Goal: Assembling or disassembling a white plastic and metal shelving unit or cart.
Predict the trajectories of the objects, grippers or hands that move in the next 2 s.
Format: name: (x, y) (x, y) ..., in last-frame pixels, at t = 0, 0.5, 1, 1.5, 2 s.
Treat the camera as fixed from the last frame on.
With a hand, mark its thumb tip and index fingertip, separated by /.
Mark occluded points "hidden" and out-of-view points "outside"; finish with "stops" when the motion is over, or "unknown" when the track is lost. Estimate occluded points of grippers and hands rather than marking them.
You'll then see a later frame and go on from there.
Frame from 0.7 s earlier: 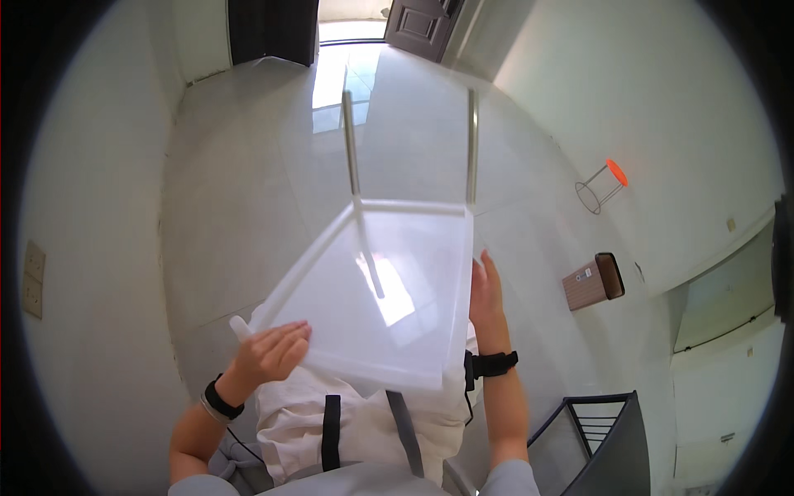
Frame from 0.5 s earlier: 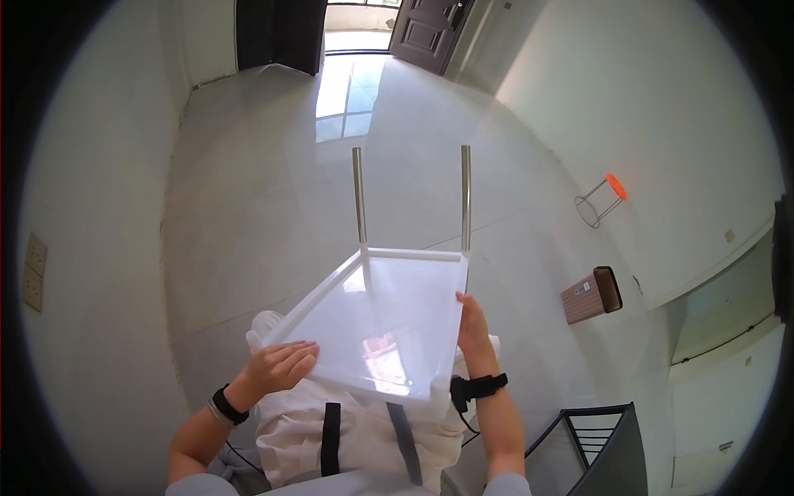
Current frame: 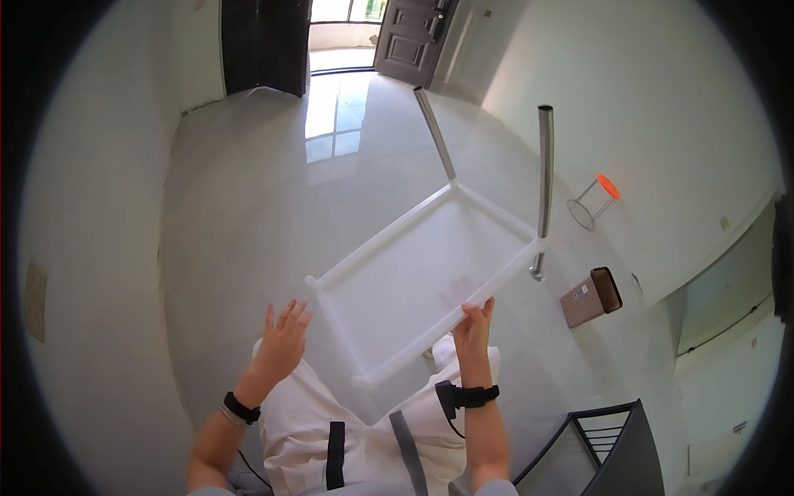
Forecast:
white plastic cart shelf with metal legs: (424, 275) (453, 251) (443, 224) (408, 281) (398, 311)
left hand: (303, 339)/(311, 313) (409, 365)/(409, 335) (377, 345)/(383, 334) (374, 354)/(371, 325) (387, 318)/(370, 309)
right hand: (466, 305)/(481, 288) (458, 317)/(485, 298) (466, 286)/(492, 264) (430, 307)/(440, 302) (406, 335)/(411, 334)

